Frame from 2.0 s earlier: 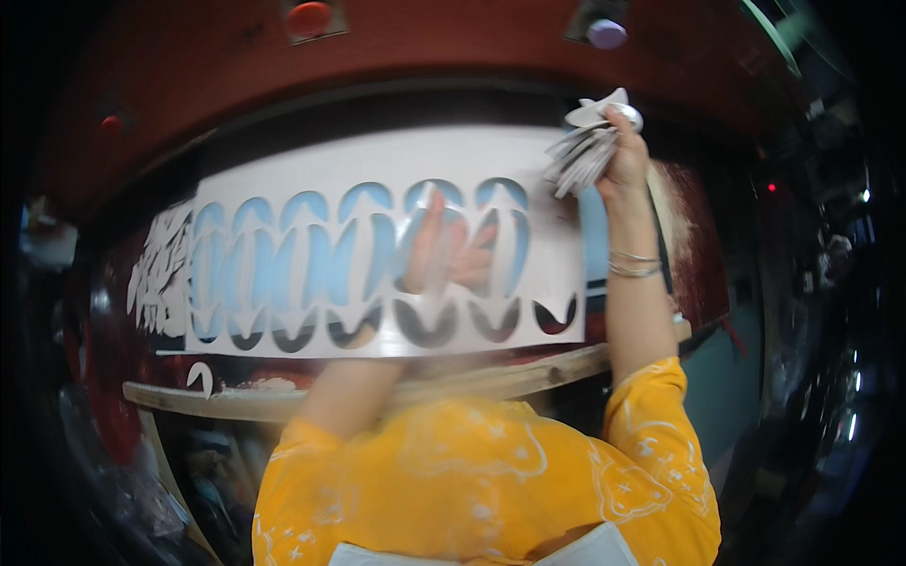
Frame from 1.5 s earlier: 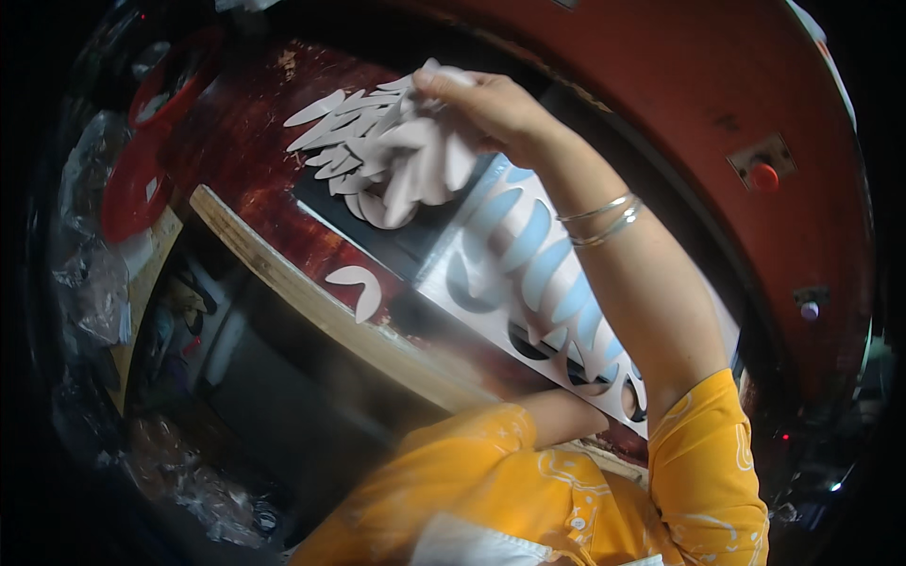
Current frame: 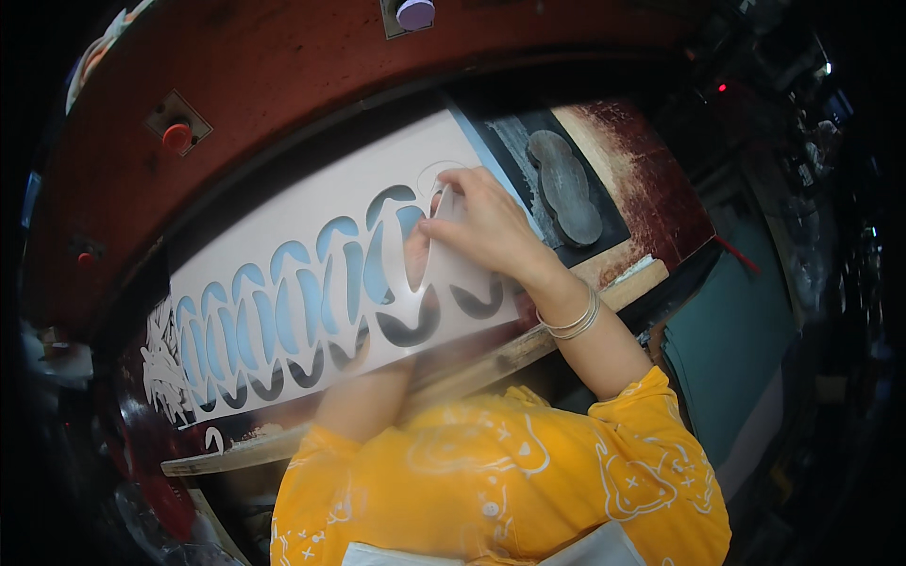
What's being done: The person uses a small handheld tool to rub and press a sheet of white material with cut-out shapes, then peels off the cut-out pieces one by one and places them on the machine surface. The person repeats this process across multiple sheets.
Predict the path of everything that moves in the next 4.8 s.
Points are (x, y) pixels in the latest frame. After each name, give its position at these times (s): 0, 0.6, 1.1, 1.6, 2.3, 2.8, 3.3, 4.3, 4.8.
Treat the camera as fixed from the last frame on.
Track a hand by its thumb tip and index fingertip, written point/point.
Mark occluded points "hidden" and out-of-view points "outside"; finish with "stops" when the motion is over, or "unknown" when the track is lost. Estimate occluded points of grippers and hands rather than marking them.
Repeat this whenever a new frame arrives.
white sheet with cut-outs: (340, 269) (341, 267) (346, 264) (339, 273) (312, 277) (312, 277) (301, 274) (349, 300) (302, 313)
small bunch of white cut-out pieces: (442, 219) (536, 260) (494, 204) (527, 231) (426, 101) (159, 349) hidden hidden hidden
left hand: (428, 221)/(436, 217) (466, 215)/(492, 202) (446, 213)/(468, 199) (417, 222)/(440, 206) (568, 395)/(577, 393) (227, 433)/(181, 417) (191, 377)/(161, 354) (230, 417)/(204, 394) (240, 389)/(222, 372)
right hand: (434, 219)/(446, 188) (515, 198)/(515, 196) (460, 212)/(480, 190) (499, 257)/(508, 238) (420, 44)/(405, 65) (137, 353)/(148, 313) (325, 394)/(280, 363) (479, 352)/(449, 323) (553, 151)/(557, 126)

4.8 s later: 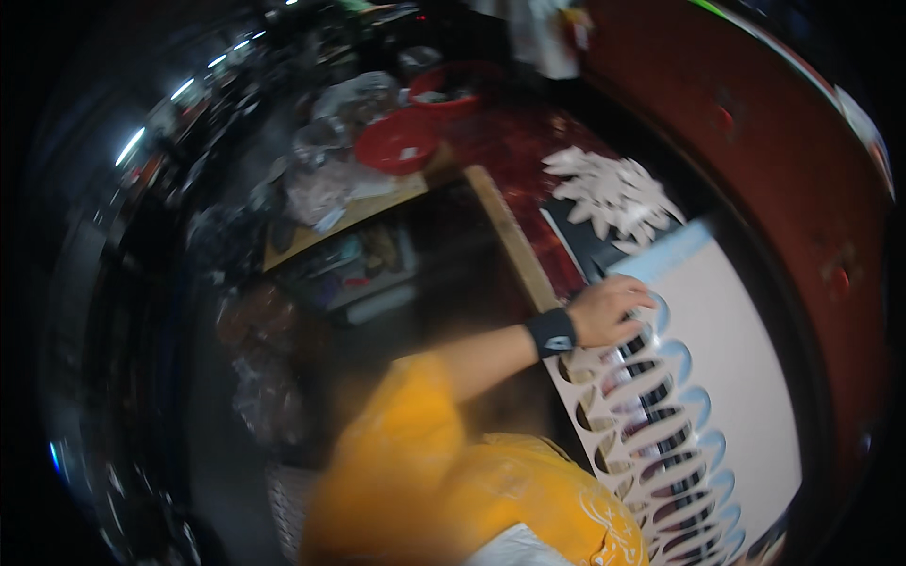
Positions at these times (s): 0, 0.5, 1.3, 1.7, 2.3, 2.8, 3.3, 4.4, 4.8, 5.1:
white sheet with cut-outs: (701, 396) (700, 376) (705, 375) (725, 368) (715, 352) (683, 401) (659, 438) (665, 439) (670, 417) (669, 425)
gray sole-shaped cutting die: hidden hidden (720, 295) (705, 276) (702, 282) (684, 301) (684, 301) (684, 301) (684, 301) (690, 292)
left hand: (634, 328)/(650, 308) (679, 321)/(677, 318) (644, 307)/(656, 302) (641, 315)/(646, 312) (639, 317)/(646, 313) (592, 351)/(598, 339) (591, 361)/(587, 345) (598, 359)/(590, 348) (611, 321)/(624, 286) (645, 325)/(665, 287)

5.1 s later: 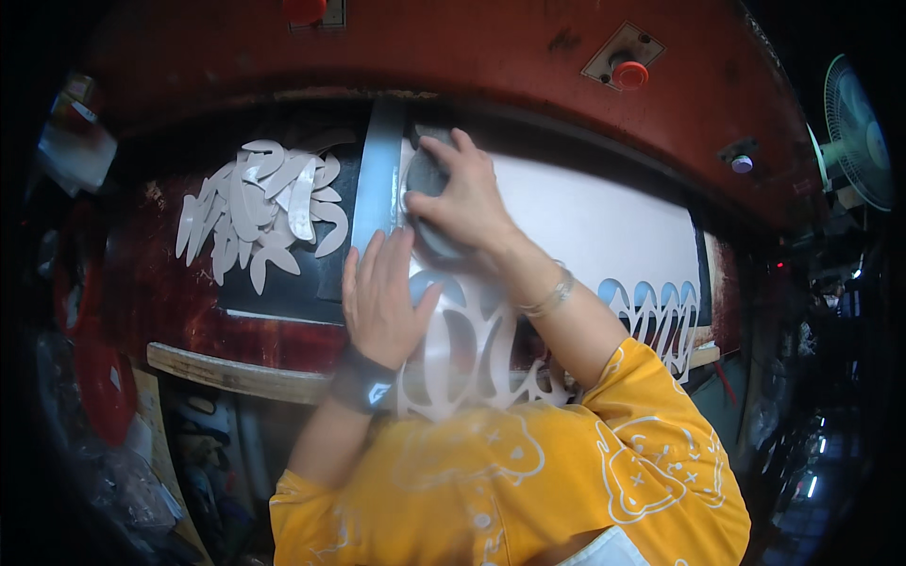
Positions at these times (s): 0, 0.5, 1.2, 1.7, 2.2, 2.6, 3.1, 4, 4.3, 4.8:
white sheet with cut-outs: (566, 255) (566, 255) (566, 255) (548, 332) (549, 335) (551, 326) (538, 281) (538, 281) (549, 304) (535, 323)
gray sole-shaped cutting die: (432, 195) (499, 196) (486, 220) (486, 220) (486, 220) (486, 220) (497, 198) (543, 222) (543, 222) hidden
right hand: (415, 201)/(434, 141) (477, 211)/(491, 158) (732, 199)/(756, 202) (739, 272)/(748, 267) (556, 392)/(575, 355) (578, 347)/(578, 314) (490, 211)/(499, 153) (633, 207)/(650, 181) (765, 205)/(785, 220) (616, 354)/(625, 331)

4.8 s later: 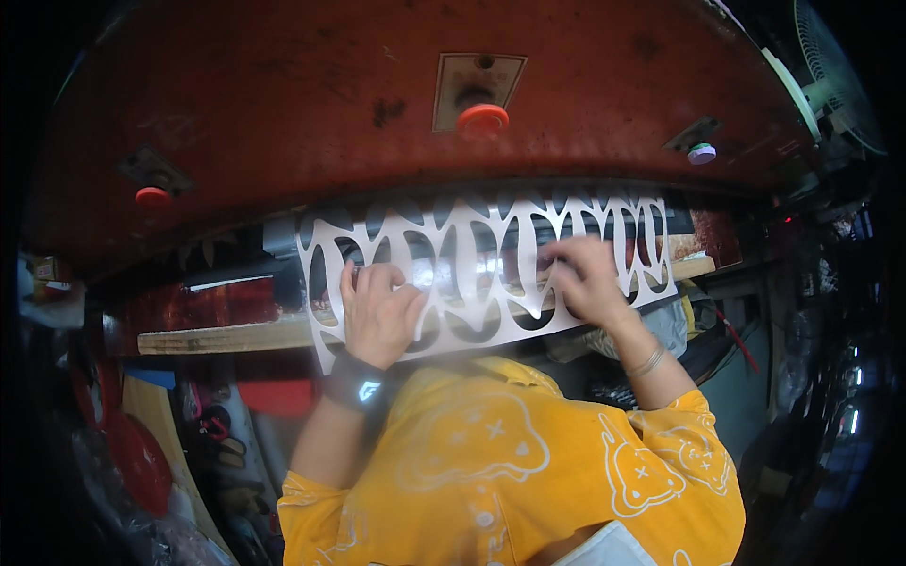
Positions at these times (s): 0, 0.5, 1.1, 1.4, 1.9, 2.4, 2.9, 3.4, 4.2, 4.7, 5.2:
white sheet with cut-outs: (478, 262) (475, 256) (464, 238) (464, 238) (464, 238) (464, 238) (481, 254) (485, 255) (463, 235) stops
gray sole-shaped cutting die: hidden hidden (437, 140) (467, 115) (495, 129) (500, 147) hidden hidden (504, 121) (538, 127) (544, 145)
left hand: (421, 299)/(414, 297) (421, 303)/(411, 302) (426, 230)/(403, 177) (427, 234)/(402, 179) (429, 233)/(403, 178) (472, 303)/(465, 298) (472, 297)/(469, 291) (467, 298)/(462, 290) (471, 241)/(470, 189) unknown
right hand: (563, 268)/(564, 239) (524, 313)/(529, 262) (425, 153)/(441, 99) (451, 131)/(451, 91) (477, 145)/(483, 104) (682, 70)/(717, 74) (595, 247)/(603, 217) (555, 305)/(557, 275) (494, 138)/(492, 99) (524, 148)/(527, 111) (665, 83)/(698, 81)

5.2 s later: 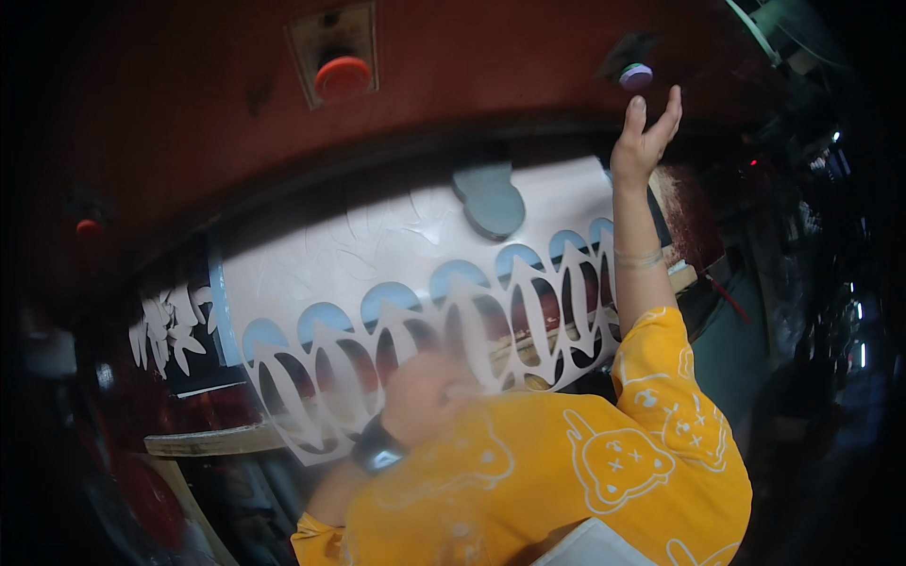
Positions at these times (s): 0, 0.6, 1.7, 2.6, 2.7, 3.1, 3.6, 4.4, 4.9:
gray sole-shaped cutting die: (488, 198) hidden (469, 180) (522, 171) (522, 175) (540, 200) (540, 200) (540, 200) (555, 154)
left hand: (469, 385)/(458, 375) (463, 367)/(451, 369) (467, 305)/(459, 268) (462, 315)/(454, 258) (459, 316)/(452, 264) (477, 355)/(474, 325) (472, 354)/(461, 353) (477, 369)/(466, 370) (448, 318)/(446, 268)
right hand: (627, 96)/(668, 85) (572, 311)/(575, 272) (458, 202)/(470, 151) (511, 195)/(512, 149) (511, 192)/(515, 146) (629, 77)/(682, 68) (622, 241)/(628, 231) (611, 233)/(616, 224) (565, 199)/(562, 160)

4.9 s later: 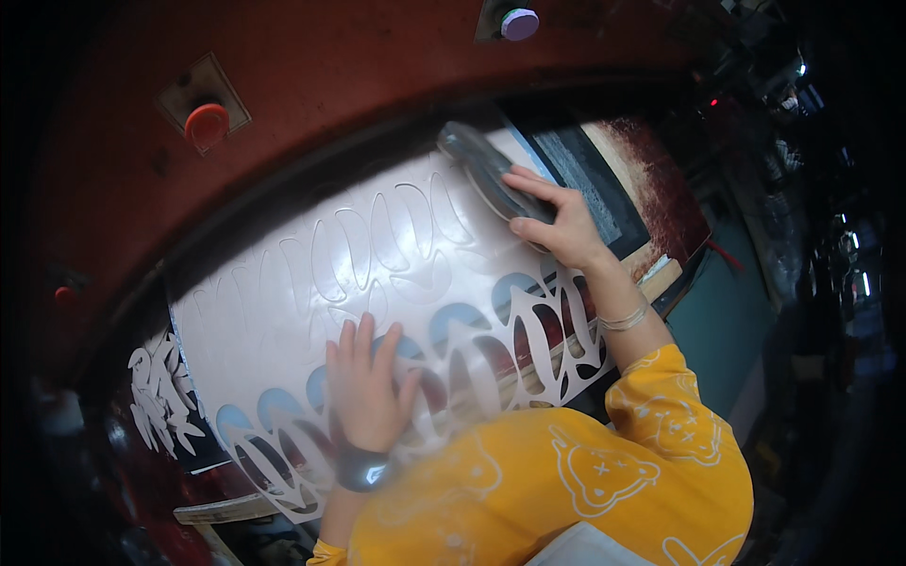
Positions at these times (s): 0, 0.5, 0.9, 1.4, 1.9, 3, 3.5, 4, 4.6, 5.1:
white sheet with cut-outs: (389, 304) (389, 304) (389, 304) (400, 331) (391, 330) (388, 312) (383, 309) (365, 312) (371, 313) (364, 318)
gray sole-shaped cutting die: (493, 177) (507, 169) (531, 200) hidden hidden (573, 172) (603, 202) stops
left hand: (408, 374)/(395, 328) (402, 375)/(391, 333) (409, 438)/(403, 436) (403, 422)/(393, 424) (399, 422)/(387, 422) (239, 456)/(217, 440) (217, 484)/(207, 470) (563, 283)/(551, 251) (473, 297)/(464, 262) (504, 327)/(494, 305)
right hand: (513, 227)/(505, 179) (520, 220)/(514, 178) (594, 148)/(614, 121) (629, 191)/(675, 157) (593, 311)/(596, 297) (589, 206)/(588, 179) (580, 291)/(576, 307) (568, 260)/(554, 275) (560, 283)/(528, 296) (547, 300)/(521, 300)

